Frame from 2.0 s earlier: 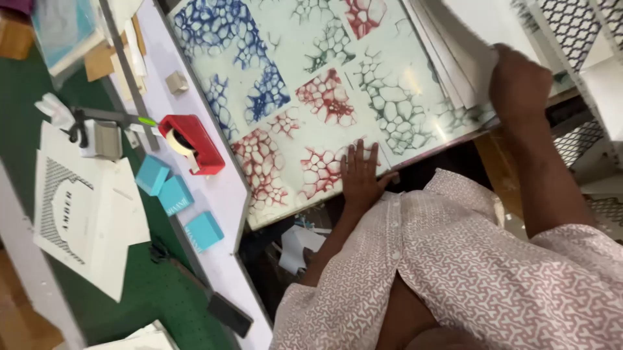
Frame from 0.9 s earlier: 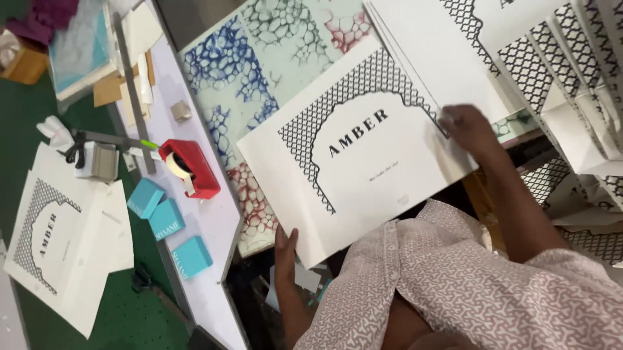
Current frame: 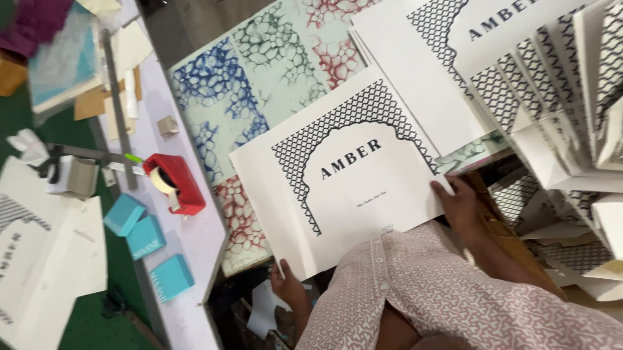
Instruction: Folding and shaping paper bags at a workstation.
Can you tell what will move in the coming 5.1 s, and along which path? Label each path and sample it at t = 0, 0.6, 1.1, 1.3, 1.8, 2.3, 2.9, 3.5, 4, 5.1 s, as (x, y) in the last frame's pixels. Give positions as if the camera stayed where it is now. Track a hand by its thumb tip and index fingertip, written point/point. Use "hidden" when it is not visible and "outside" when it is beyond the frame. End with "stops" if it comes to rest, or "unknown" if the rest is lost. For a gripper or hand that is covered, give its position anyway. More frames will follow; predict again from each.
white AMBER paper bag with black lattice print: (343, 173) (342, 183) (367, 169) (373, 162) (377, 170) (397, 203) (389, 194) (390, 178) (355, 174) (279, 208)
left hand: (282, 261)/(280, 259) (283, 239)/(266, 233) (280, 173)/(257, 156) (283, 171)/(266, 155) (289, 187)/(268, 173) (349, 199)/(334, 175) (346, 179)/(326, 155) (334, 161)/(327, 160) (352, 262)/(328, 202) (344, 262)/(335, 258)
right hand: (432, 183)/(436, 180) (411, 171)/(407, 158) (482, 160)/(485, 151) (487, 159)/(496, 166) (471, 151)/(470, 151) (463, 157)/(460, 152) (464, 149)/(462, 156) (491, 140)/(524, 126) (364, 205)/(391, 193) (364, 249)/(379, 201)

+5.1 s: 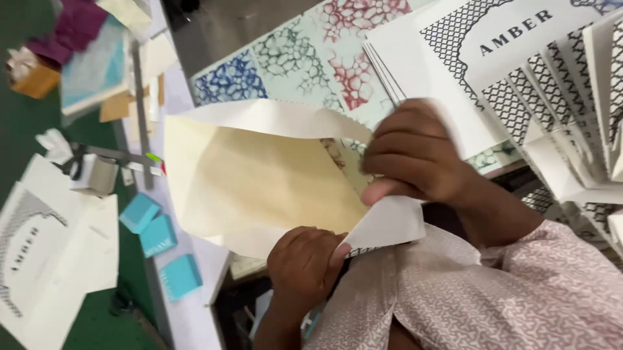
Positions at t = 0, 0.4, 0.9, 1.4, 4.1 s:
white AMBER paper bag with black lattice print: (287, 180) (301, 165) (331, 139) (325, 130) (363, 154)
left hand: (346, 238)/(337, 235) (373, 245)/(358, 226) (373, 224)/(362, 209) (366, 223)/(339, 202) (275, 236)/(223, 214)
right hand: (366, 211)/(381, 170) (400, 256)/(413, 218) (466, 245)/(446, 224) (434, 196)/(431, 188) unknown

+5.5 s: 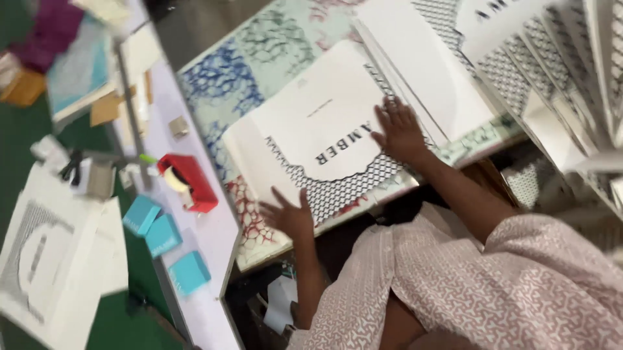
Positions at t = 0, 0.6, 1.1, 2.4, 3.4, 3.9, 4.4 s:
white AMBER paper bag with black lattice print: (316, 136) (330, 157) (335, 163) (338, 160) (311, 143) (314, 143) (322, 150)
left hand: (305, 195)/(272, 192) (272, 167)/(240, 169) (270, 166)/(245, 163) (282, 260)/(288, 254) (274, 227)/(283, 206) (266, 223)/(265, 207) (291, 213)/(283, 202)
right hand: (372, 139)/(378, 110) (375, 137)/(378, 114) (355, 102)/(368, 71) (447, 154)/(446, 151) (408, 138)/(407, 115) (390, 128)/(392, 126) (388, 144)/(393, 140)

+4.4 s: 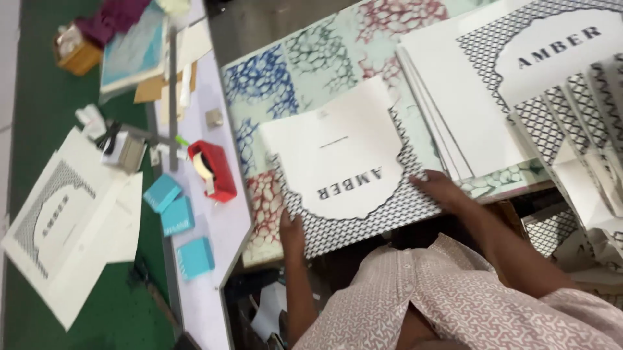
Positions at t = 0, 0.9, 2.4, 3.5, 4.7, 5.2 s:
white AMBER paper bag with black lattice print: (346, 165) (348, 176) (339, 159) (361, 159) (353, 185) (354, 191)
left hand: (299, 217)/(295, 204) (315, 156)/(293, 141) (332, 216)/(308, 196) (305, 233)/(298, 234) (362, 183)/(344, 158) (368, 201)/(335, 160)
right hand: (410, 177)/(415, 175) (384, 187)/(385, 163) (389, 183)/(397, 163) (455, 202)/(455, 207) (411, 184)/(423, 156) (402, 164)/(404, 159)

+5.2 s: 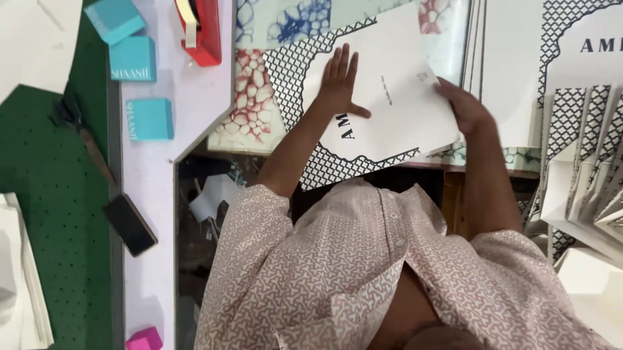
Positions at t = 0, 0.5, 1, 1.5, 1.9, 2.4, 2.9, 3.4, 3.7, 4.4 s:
white AMBER paper bag with black lattice print: (360, 102) (349, 89) (320, 93) (349, 95) (333, 84) (347, 48) (362, 60) (373, 58) (358, 58) (355, 56)
left hand: (369, 119)/(353, 55) (347, 95)/(332, 75) (338, 84)/(327, 49) (399, 94)/(392, 99) (418, 155)/(393, 136) (394, 127)/(403, 110) (379, 122)/(393, 113) (392, 142)/(408, 118) (383, 148)/(402, 119) (383, 150)/(395, 126)
right hand: (432, 93)/(432, 87) (346, 124)/(335, 81) (338, 177)/(339, 165) (389, 153)/(393, 143) (365, 165)/(369, 156) (363, 153)/(372, 148) (366, 164)/(379, 131) (405, 144)/(404, 141) (398, 132)/(399, 129) (435, 130)/(435, 104)

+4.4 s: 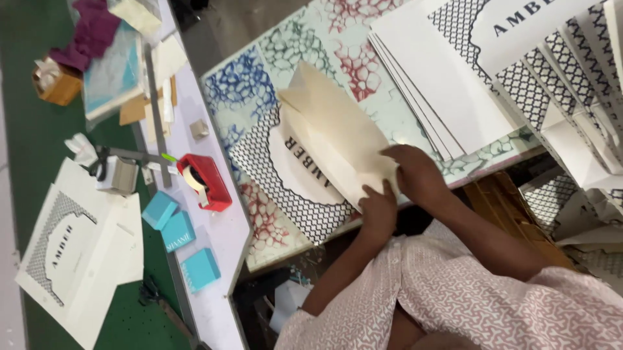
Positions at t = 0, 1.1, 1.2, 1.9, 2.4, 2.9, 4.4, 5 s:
white AMBER paper bag with black lattice print: (313, 156) (320, 156) (320, 152) (326, 163) (321, 166) (321, 154) (334, 162) (336, 158)
left hand: (385, 204)/(382, 180) (358, 213)/(357, 198) (358, 211)/(356, 202) (367, 215)/(358, 175) (362, 185)/(354, 166) (355, 191)/(354, 179) (338, 209)/(335, 194) (347, 214)/(340, 194)
right hand: (397, 173)/(383, 156) (383, 190)/(386, 192) (383, 190)/(384, 192) (378, 192)/(361, 155) (360, 168)/(362, 149) (371, 203)/(355, 190) (352, 192)/(348, 196) (380, 199)/(353, 192)

